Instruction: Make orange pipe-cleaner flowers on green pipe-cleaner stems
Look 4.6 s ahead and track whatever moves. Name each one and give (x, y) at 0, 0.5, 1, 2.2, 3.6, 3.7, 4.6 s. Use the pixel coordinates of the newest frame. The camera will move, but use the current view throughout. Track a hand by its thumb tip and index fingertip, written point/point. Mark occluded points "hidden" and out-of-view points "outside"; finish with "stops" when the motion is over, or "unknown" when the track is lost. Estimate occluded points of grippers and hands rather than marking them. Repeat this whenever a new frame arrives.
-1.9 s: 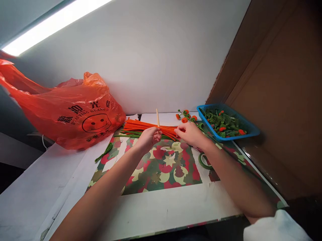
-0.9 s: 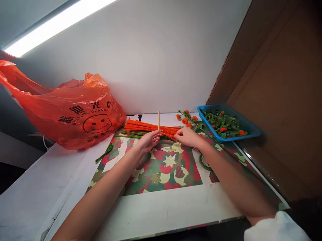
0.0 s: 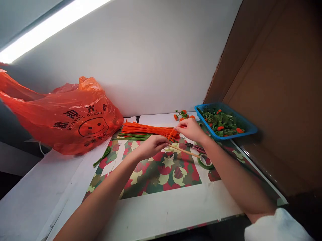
wooden dowel stick: (182, 150) (183, 147) hidden (181, 150) (180, 130) (181, 145) (169, 150)
single orange pipe cleaner: (172, 133) (171, 133) (202, 143) (210, 143) (207, 144) (209, 144) (192, 157)
left hand: (169, 147)/(171, 147) (170, 144)/(168, 143) (166, 137)/(164, 137) (166, 141)/(163, 142) (158, 126)/(156, 138) (163, 131)/(158, 143) (151, 154)/(152, 165)
right hand: (174, 128)/(177, 133) (173, 125)/(176, 130) (165, 135)/(168, 142) (171, 135)/(172, 139) (163, 137)/(174, 142) (164, 139)/(176, 142) (158, 164)/(165, 172)

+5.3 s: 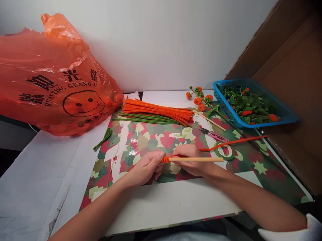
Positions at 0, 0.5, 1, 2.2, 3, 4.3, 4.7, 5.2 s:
wooden dowel stick: (192, 159) (190, 168) (180, 147) (173, 160) (186, 149) (174, 156) (179, 149) (187, 149)
single orange pipe cleaner: (207, 149) (210, 141) (208, 145) (212, 148) (207, 150) (210, 148) stops
left hand: (165, 153)/(157, 167) (167, 162)/(156, 176) (160, 152)/(155, 164) (164, 158)/(156, 170) (161, 150)/(155, 164) (161, 153)/(153, 165) (158, 149)/(153, 163) (158, 151)/(156, 167)
right hand: (171, 157)/(175, 164) (175, 152)/(175, 156) (174, 160)/(175, 164) (175, 155)/(178, 160) (173, 159)/(173, 165) (175, 158)/(177, 162) (175, 157)/(172, 158) (175, 159)/(175, 160)

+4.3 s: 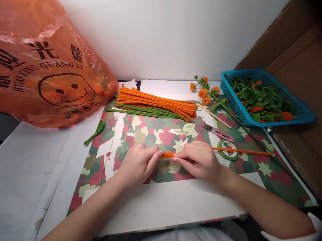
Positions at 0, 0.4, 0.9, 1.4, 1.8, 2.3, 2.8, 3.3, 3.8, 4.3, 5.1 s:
wooden dowel stick: (174, 155) (180, 148) (190, 149) (191, 147) (189, 140) (190, 138) (191, 139) (193, 142) (193, 141) (188, 141) (193, 142)
left hand: (159, 151)/(150, 164) (156, 147)/(150, 162) (156, 150)/(154, 167) (162, 151)/(152, 167) (165, 156)/(165, 163) (161, 158)/(168, 159) (160, 154)/(168, 151) (160, 151)/(165, 148) (167, 153)/(172, 154) (172, 163)/(171, 168) (171, 163)/(170, 170)
right hand: (176, 157)/(177, 162) (175, 156)/(172, 157) (175, 159)/(175, 160) (176, 158)/(170, 152) (177, 150)/(172, 149) (179, 145)/(174, 145) (179, 145)/(176, 145) (177, 149)/(175, 146) (175, 151)/(171, 151) (178, 156)/(172, 156) (179, 158)/(174, 158)

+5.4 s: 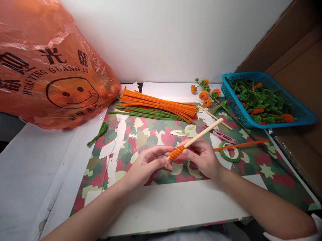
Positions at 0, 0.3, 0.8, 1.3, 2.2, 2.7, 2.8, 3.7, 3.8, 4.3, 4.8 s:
wooden dowel stick: (195, 139) (195, 139) (192, 138) (191, 138) (173, 159) (178, 156) (182, 157) (206, 135) (205, 136) (207, 140) (206, 140)
single orange pipe cleaner: (216, 149) (217, 149) (216, 149) (216, 149) (211, 147) (211, 147) (210, 147) (217, 147) stops
left hand: (171, 158)/(175, 151) (172, 159)/(168, 156) (174, 162)/(170, 161) (174, 159)/(170, 154) (171, 161)/(173, 162) (172, 164)/(173, 157) (173, 166)/(173, 155) (171, 162)/(172, 149) (172, 160)/(173, 149) (172, 157)/(172, 152) (171, 156)/(170, 152)
right hand: (181, 150)/(177, 149) (181, 150)/(177, 148) (180, 152)/(175, 151) (180, 150)/(176, 150) (175, 160)/(170, 160) (172, 161)/(172, 164) (172, 161)/(174, 165) (180, 149)/(177, 149) (180, 150)/(177, 148) (187, 146)/(182, 148) (185, 147)/(182, 149)

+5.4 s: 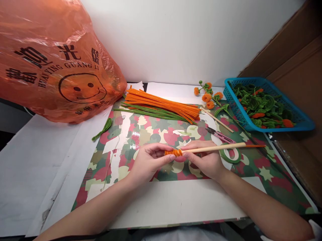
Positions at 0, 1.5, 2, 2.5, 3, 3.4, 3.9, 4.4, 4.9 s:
wooden dowel stick: (206, 149) (203, 153) (201, 148) (197, 150) (197, 146) (198, 144) (198, 157) (192, 179) (178, 159)
single orange pipe cleaner: (216, 147) (218, 148) (217, 148) (219, 147) (220, 148) (217, 148) (215, 148) (222, 145) (225, 148)
left hand: (176, 156)/(172, 152) (175, 155)/(173, 149) (172, 152)/(170, 147) (175, 155)/(173, 150) (172, 151)/(173, 149) (175, 151)/(174, 158) (172, 153)/(166, 170) (170, 158)/(164, 174) (166, 150)/(158, 162)
right hand: (181, 153)/(180, 151) (182, 157)/(179, 149) (187, 155)/(186, 143) (184, 152)/(186, 151) (183, 151)/(181, 149) (182, 153)/(176, 147) (179, 158)/(175, 159) (182, 153)/(192, 155) (184, 151)/(188, 160)

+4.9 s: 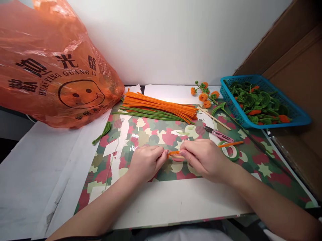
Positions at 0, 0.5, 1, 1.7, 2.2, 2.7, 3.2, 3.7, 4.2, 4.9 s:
wooden dowel stick: (176, 159) (178, 139) (191, 174) (177, 141) (187, 158) (169, 147) (172, 138) (168, 141) (166, 141) (168, 132)
single orange pipe cleaner: (220, 146) (213, 153) (220, 147) (211, 147) (222, 146) (211, 140) (204, 142) (199, 170) (194, 166) (196, 158)
left hand: (164, 150)/(157, 163) (158, 139)/(152, 156) (166, 152)/(153, 167) (157, 142)/(147, 157) (161, 146)/(148, 161) (159, 145)/(150, 158) (155, 139)/(145, 155) (156, 141)/(146, 156) (155, 140)/(144, 156) (148, 137)/(142, 154)
right hand: (181, 150)/(185, 159) (176, 162)/(184, 172) (178, 153)/(186, 161) (170, 155)/(175, 164) (173, 154)/(174, 159) (172, 145)/(173, 150) (165, 148)/(164, 148) (167, 146)/(164, 147) (165, 142)/(163, 144) (164, 138)/(163, 130)

